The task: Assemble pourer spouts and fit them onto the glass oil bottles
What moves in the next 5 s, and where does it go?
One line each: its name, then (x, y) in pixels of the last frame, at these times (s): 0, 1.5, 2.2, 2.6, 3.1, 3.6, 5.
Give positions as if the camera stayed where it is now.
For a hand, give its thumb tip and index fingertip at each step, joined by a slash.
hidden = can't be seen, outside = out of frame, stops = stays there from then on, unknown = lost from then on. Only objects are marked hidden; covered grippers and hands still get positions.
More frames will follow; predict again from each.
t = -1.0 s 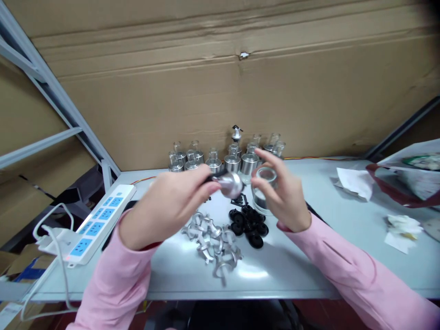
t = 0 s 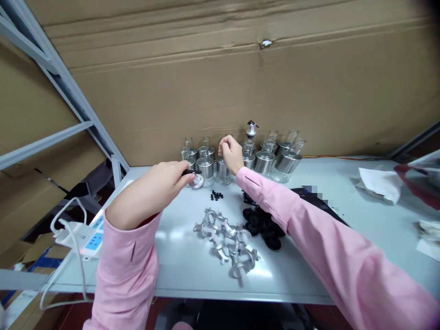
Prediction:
glass oil bottle with steel sleeve: (221, 167) (233, 146) stops
silver pourer spout: (196, 181) (244, 199) (247, 205) (233, 191) (232, 185) (239, 190) (241, 193)
black spout lever: (188, 171) (248, 189) (251, 197) (262, 176) (259, 185) hidden hidden
left hand: (196, 174)/(186, 185) (248, 214)/(236, 214) (249, 223)/(240, 215) (230, 203)/(230, 198) (222, 193)/(232, 190) (248, 198)/(244, 189) (241, 197)/(248, 186)
right hand: (224, 143)/(221, 146) (251, 195)/(252, 196) (254, 203)/(247, 198) (267, 180)/(266, 185) (259, 186)/(256, 189) (252, 192)/(248, 188) (249, 196)/(250, 191)

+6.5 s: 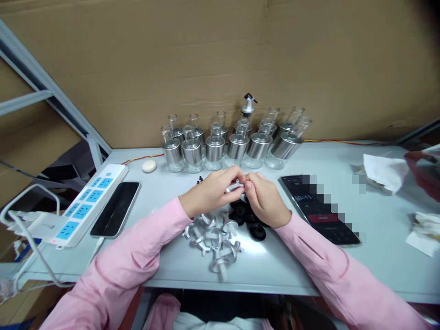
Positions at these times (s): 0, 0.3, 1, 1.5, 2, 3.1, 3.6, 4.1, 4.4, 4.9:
silver pourer spout: (235, 187) (241, 185) (232, 183) (194, 170) hidden hidden hidden hidden hidden hidden
left hand: (242, 190)/(241, 187) (244, 187)/(242, 188) (238, 186)/(239, 184) (192, 174)/(194, 174) (186, 181)/(189, 181) (200, 190)/(205, 182) (207, 191)/(212, 184) (212, 190)/(214, 186) (206, 193)/(212, 180) (210, 194)/(217, 185)
right hand: (244, 181)/(243, 192) (249, 178)/(249, 192) (242, 181)/(239, 189) (240, 182)/(234, 173) (240, 182)/(235, 172) (238, 183)/(234, 175) (236, 184)/(232, 177) (236, 186)/(230, 180) stops

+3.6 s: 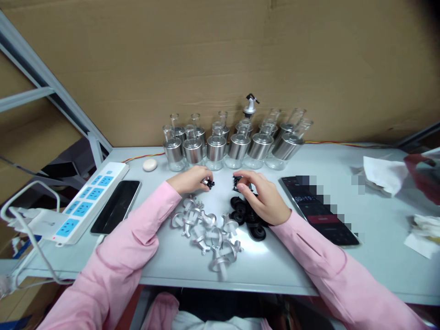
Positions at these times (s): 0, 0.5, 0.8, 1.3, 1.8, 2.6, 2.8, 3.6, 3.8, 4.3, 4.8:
silver pourer spout: hidden hidden hidden hidden (204, 159) (246, 176) (246, 179) (253, 191) (251, 191) (251, 183) (250, 188)
black ribbed rubber stopper: hidden hidden hidden hidden hidden (255, 175) (255, 177) (266, 196) (262, 197) (262, 195) (262, 192)
left hand: (207, 190)/(212, 183) (212, 190)/(215, 186) (206, 192)/(213, 180) (211, 193)/(218, 184) (220, 163)/(216, 167) (250, 185)/(244, 173) (250, 185)/(237, 183) (258, 183)/(228, 194) (256, 184)/(229, 195) (255, 186)/(230, 187) (258, 180)/(225, 188)
right hand: (238, 183)/(233, 177) (237, 185)/(231, 180) (237, 185)/(231, 180) (235, 186)/(229, 181) (234, 187)/(230, 182) (250, 180)/(253, 174) (254, 178)/(252, 176) (253, 199)/(264, 201) (253, 201)/(257, 203) (261, 183)/(264, 187) (254, 197)/(270, 201)

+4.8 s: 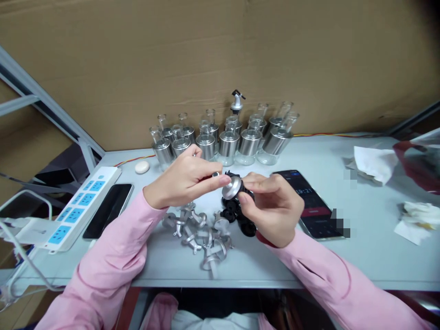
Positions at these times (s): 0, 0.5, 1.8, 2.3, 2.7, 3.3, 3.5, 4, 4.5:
silver pourer spout: (230, 186) (234, 184) (222, 216) (219, 211) (208, 211) hidden hidden hidden hidden
black ribbed rubber stopper: (241, 190) (245, 186) (232, 215) (227, 211) (219, 212) (219, 238) (210, 263) (194, 236) (196, 212)
pile of silver spout bodies: (200, 234) (200, 234) (200, 234) (200, 234) (200, 234) (200, 234) (192, 227) (185, 221) (190, 225)
left hand: (234, 178)/(208, 188) (234, 183)/(216, 189) (224, 229)/(213, 216) (210, 210)/(210, 215) (191, 201)/(193, 214) (179, 225)/(181, 210) (193, 222)/(195, 195) (188, 244)/(189, 205) (202, 250)/(195, 202)
right hand: (236, 195)/(249, 198) (243, 191)/(246, 184) (222, 199)/(241, 221) (226, 207)/(230, 220) (221, 220)/(216, 209) (221, 242)/(219, 230) (210, 269)/(207, 257) (189, 241)/(190, 231) (195, 213)/(194, 210)

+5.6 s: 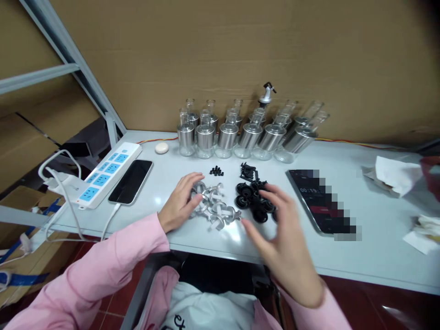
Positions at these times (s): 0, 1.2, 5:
glass oil bottle with steel sleeve: (259, 115) (259, 115) (349, 29)
left hand: (203, 196)/(206, 179) (225, 177)/(229, 175) unknown
right hand: (244, 218)/(257, 193) (250, 209)/(270, 182) outside

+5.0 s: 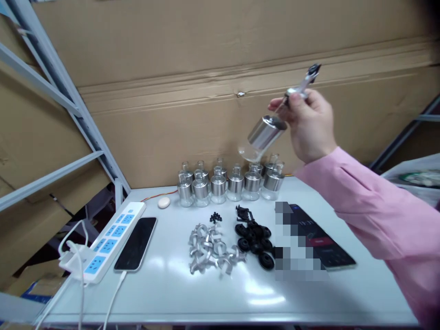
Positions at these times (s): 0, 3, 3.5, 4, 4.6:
glass oil bottle with steel sleeve: (264, 137) (240, 166) stops
silver pourer spout with black lever and stopper: (300, 88) (256, 197) (255, 198) (251, 201) (235, 209)
right hand: (286, 100)/(280, 101) (247, 199)/(249, 191) (246, 200)/(250, 197) (246, 202)/(254, 204) (238, 215)/(240, 213)

